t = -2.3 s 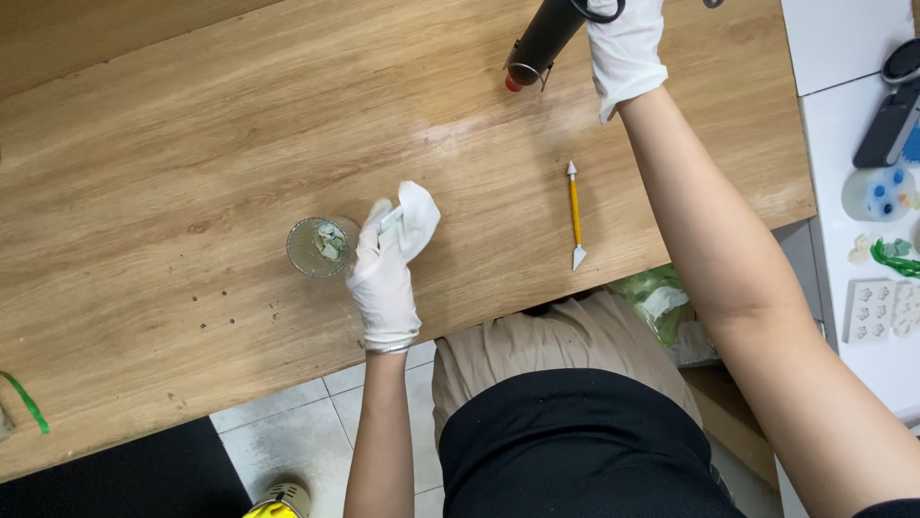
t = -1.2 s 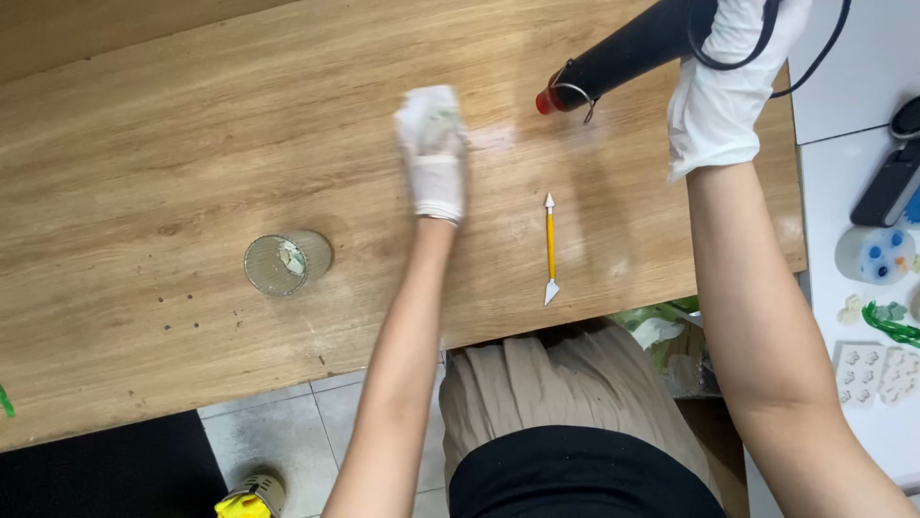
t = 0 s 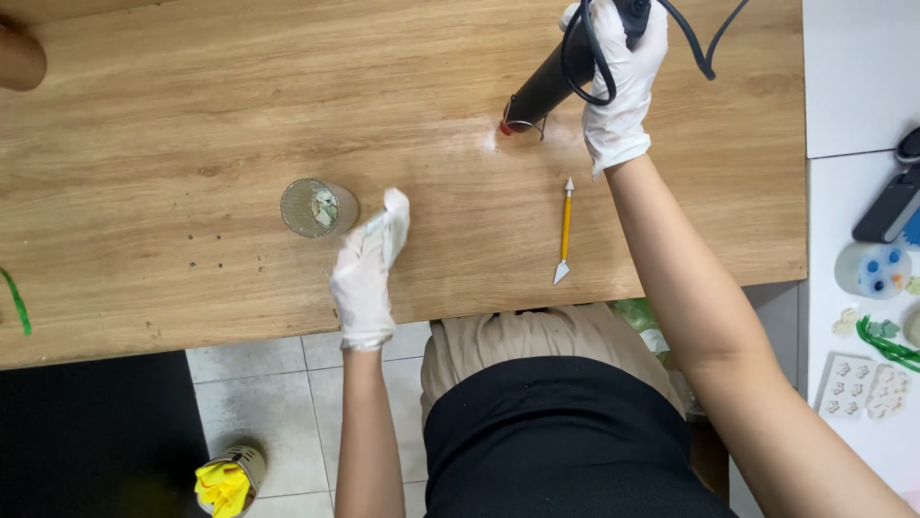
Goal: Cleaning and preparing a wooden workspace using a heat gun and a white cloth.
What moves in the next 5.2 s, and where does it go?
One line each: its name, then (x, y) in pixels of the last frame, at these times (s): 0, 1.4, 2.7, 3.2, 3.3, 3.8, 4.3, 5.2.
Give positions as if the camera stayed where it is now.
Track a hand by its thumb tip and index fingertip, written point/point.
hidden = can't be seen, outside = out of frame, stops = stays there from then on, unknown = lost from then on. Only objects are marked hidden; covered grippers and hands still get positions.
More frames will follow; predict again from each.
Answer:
black heat gun with red nozzle: (572, 60) (541, 75) (739, 77) (719, 70) (717, 67) (666, 64) (631, 84) (550, 97)
white cloth: (391, 223) (397, 287) (507, 129) (545, 144) (581, 189) (573, 188) (427, 154) (398, 309)
yellow sculpting tool with white tips: (565, 230) (565, 230) (565, 230) (565, 230) (565, 230) (577, 257) (581, 267) (581, 267)
left hand: (381, 231)/(381, 221) (383, 299)/(377, 293) (513, 163)/(521, 146) (537, 175)/(545, 147) (553, 198)/(573, 176) (563, 212)/(576, 187) (421, 187)/(425, 163) (395, 308)/(380, 298)
right hand: (602, 0)/outside (555, 13)/(552, 12) (810, 37)/(804, 23) (800, 25)/(785, 13) (796, 21)/(784, 3) (730, 13)/outside (684, 28)/(677, 22) (585, 36)/(577, 35)

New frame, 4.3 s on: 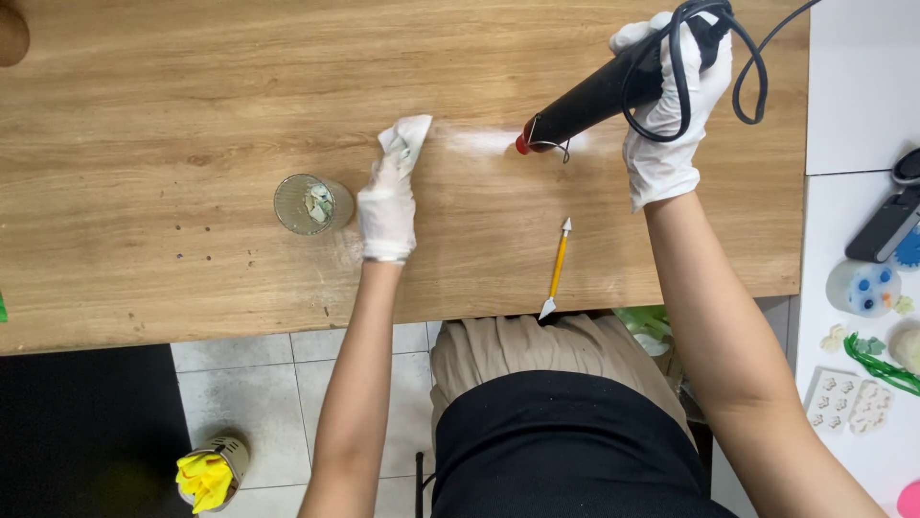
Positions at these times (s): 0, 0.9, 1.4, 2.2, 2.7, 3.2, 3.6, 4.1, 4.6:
black heat gun with red nozzle: (618, 83) (534, 91) (532, 100) (578, 101) (646, 105) (745, 118) (739, 113) (750, 87) (691, 94)
white cloth: (405, 140) (366, 302) (367, 297) (389, 278) (383, 110) (569, 190) (577, 119) (401, 139) (460, 168)
yellow sculpting tool with white tips: (558, 268) (558, 268) (558, 268) (558, 268) (558, 268) (558, 268) (515, 172) (350, 161) (355, 181)
left hand: (398, 175)/(403, 150) (364, 300)/(348, 290) (366, 296)/(346, 284) (386, 277)/(370, 268) (400, 133)/(413, 101) (562, 202)/(582, 174) (571, 154)/(575, 128) (406, 166)/(417, 135) (474, 193)/(476, 172)
right hand: (676, 28)/(670, 21) (574, 28)/(566, 26) (564, 38)/(558, 40) (617, 44)/(607, 47) (701, 59)/(685, 55) (855, 81)/(816, 74) (858, 74)/(809, 74) (868, 60)/(827, 47) (794, 54)/(761, 50)

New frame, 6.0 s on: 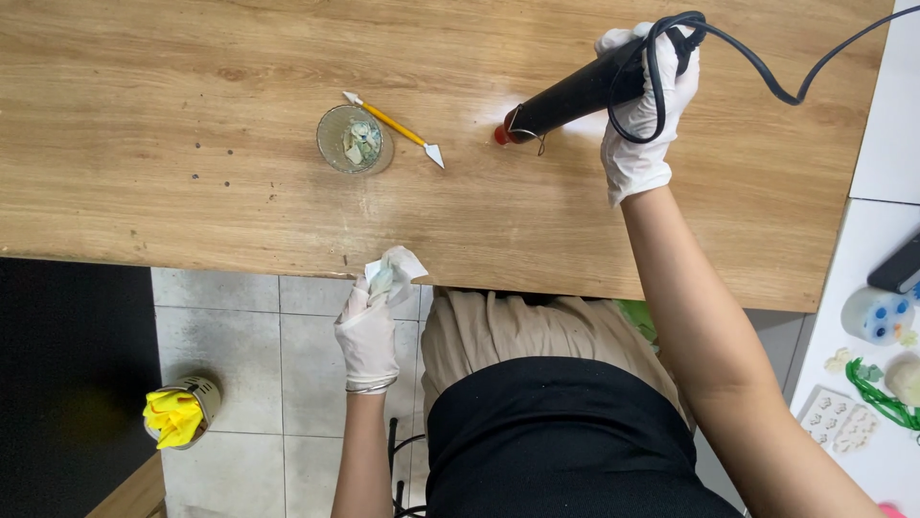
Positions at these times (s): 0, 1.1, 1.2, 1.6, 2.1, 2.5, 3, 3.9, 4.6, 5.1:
black heat gun with red nozzle: (592, 86) (701, 130) (720, 135) (758, 167) (738, 176) (680, 163) (664, 147) (732, 182) (784, 159) (822, 147)
white cloth: (392, 272) (410, 263) (414, 261) (427, 263) (442, 257) (429, 261) (424, 257) (447, 205) (490, 162) (506, 176)
left hand: (381, 292)/(376, 276) (398, 284)/(393, 266) (401, 284)/(393, 266) (408, 283)/(414, 270) (424, 276)/(426, 257) (413, 280)/(412, 262) (408, 274)/(408, 259) (448, 210)/(433, 215) (496, 182)/(507, 153) (513, 198)/(525, 169)
right hand: (667, 37)/(643, 33) (791, 95)/(767, 85) (810, 109)/(785, 97) (866, 154)/(840, 141) (845, 161)/(815, 148) (771, 137)/(749, 129) (753, 115)/(728, 111) (837, 174)/(806, 161) (903, 145)/(859, 134) outside/(894, 129)

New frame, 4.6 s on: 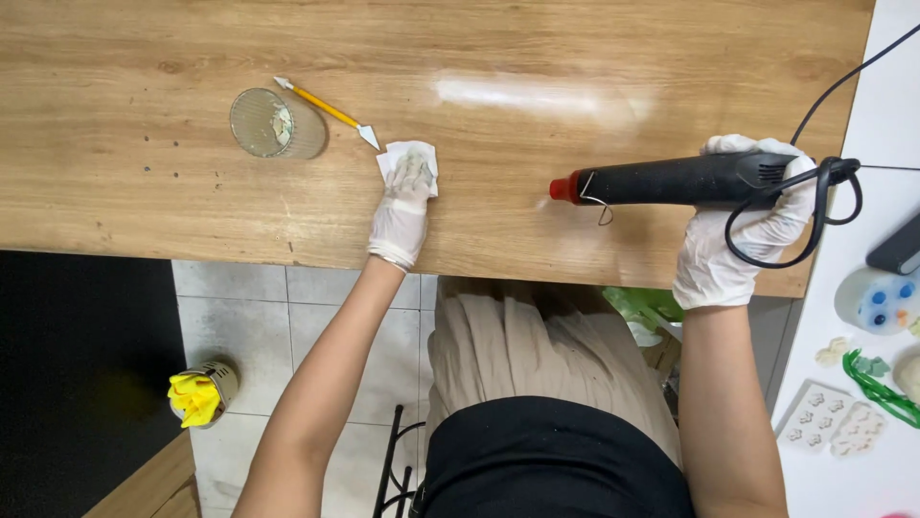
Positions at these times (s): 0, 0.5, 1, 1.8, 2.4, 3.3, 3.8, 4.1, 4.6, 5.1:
black heat gun with red nozzle: (690, 178) (737, 163) (747, 158) (667, 190) (582, 200) (542, 219) (608, 261) (639, 284) (664, 303) (601, 306)
white cloth: (410, 165) (422, 182) (462, 178) (403, 238) (356, 264) (335, 272) (372, 295) (379, 319) (387, 333) (372, 335)
left hand: (417, 186)/(428, 155) (432, 206)/(442, 174) (452, 204)/(479, 185) (396, 269)/(410, 233) (352, 297)/(343, 265) (325, 293)/(321, 277) (361, 318)/(354, 303) (372, 344)/(365, 336) (380, 364)/(372, 353) (367, 363)/(361, 353)
right hand: (815, 169)/(772, 151) (876, 166)/(817, 143) (895, 170)/(837, 148) (778, 181)/(742, 169) (660, 195)/(662, 176) (608, 221)/(610, 198) (675, 273)/(678, 244) (708, 298)/(711, 268) (735, 316)/(744, 288) (668, 317)/(670, 288)

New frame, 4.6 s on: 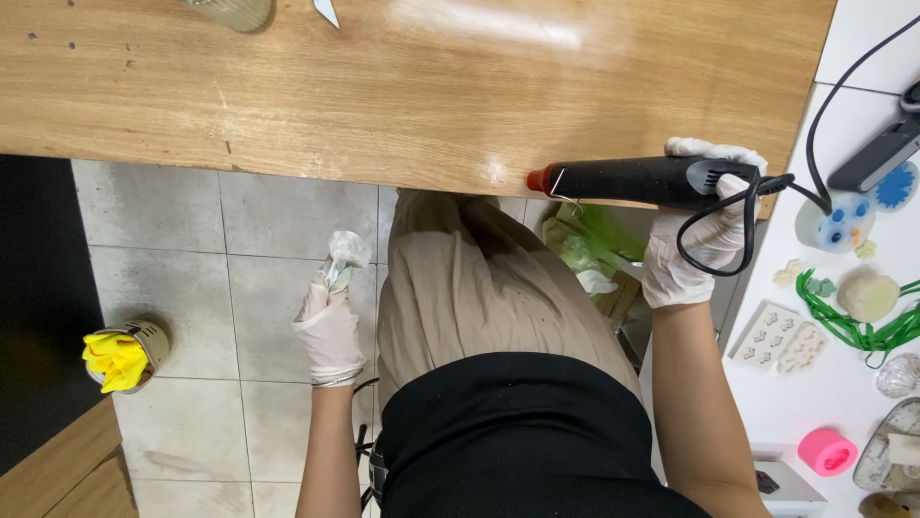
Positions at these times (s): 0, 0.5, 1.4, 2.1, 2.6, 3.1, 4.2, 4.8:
black heat gun with red nozzle: (650, 180) (590, 177) (539, 159) (479, 33) (474, 15) outside (589, 9) (671, 47)
white cloth: (346, 253) (329, 250) (293, 172) (268, 106) (268, 118) (373, 19) (404, 140) (437, 122)
left hand: (338, 285)/(329, 275) (324, 281)/(317, 271) (290, 200)/(283, 173) (278, 145)/(262, 116) (280, 158)/(261, 132) (367, 74)/(377, 22) (403, 166)/(413, 132) (426, 140)/(452, 120)
right hand: (723, 179)/(730, 155) (661, 175)/(662, 149) (612, 155)/(615, 139) (549, 3)/outside outside outside outside (782, 37)/(748, 31)

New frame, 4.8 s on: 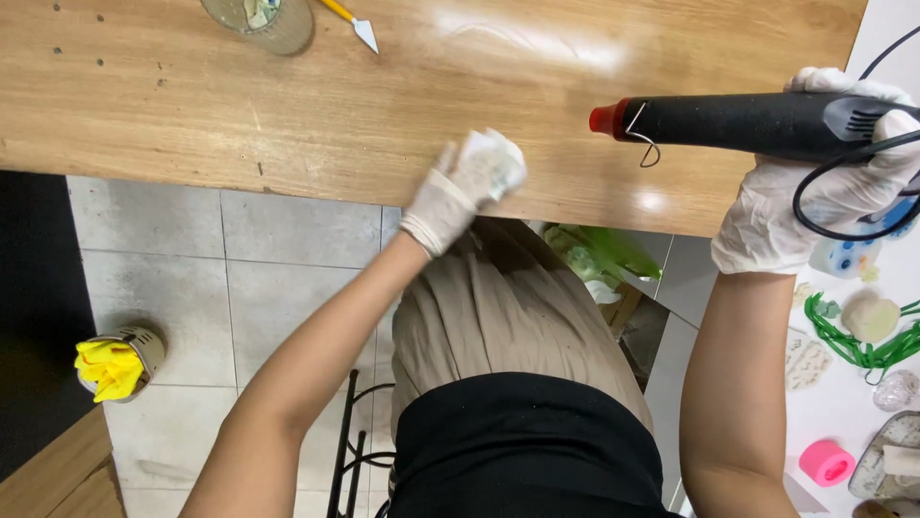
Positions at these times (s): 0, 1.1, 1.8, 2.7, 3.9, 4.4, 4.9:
black heat gun with red nozzle: (766, 122) (822, 135) (852, 134) (794, 105) (731, 53) outside outside
white cloth: (492, 161) (548, 197) (504, 172) (543, 156) (562, 156) outside outside
left hand: (479, 178)/(507, 160) (529, 207)/(562, 188) (498, 192)/(528, 163) (516, 175)/(529, 158) (505, 106)/(554, 115) (473, 22)/outside outside
right hand: (895, 129)/(852, 116) outside outside outside/(893, 90) (886, 76)/(832, 28) outside outside

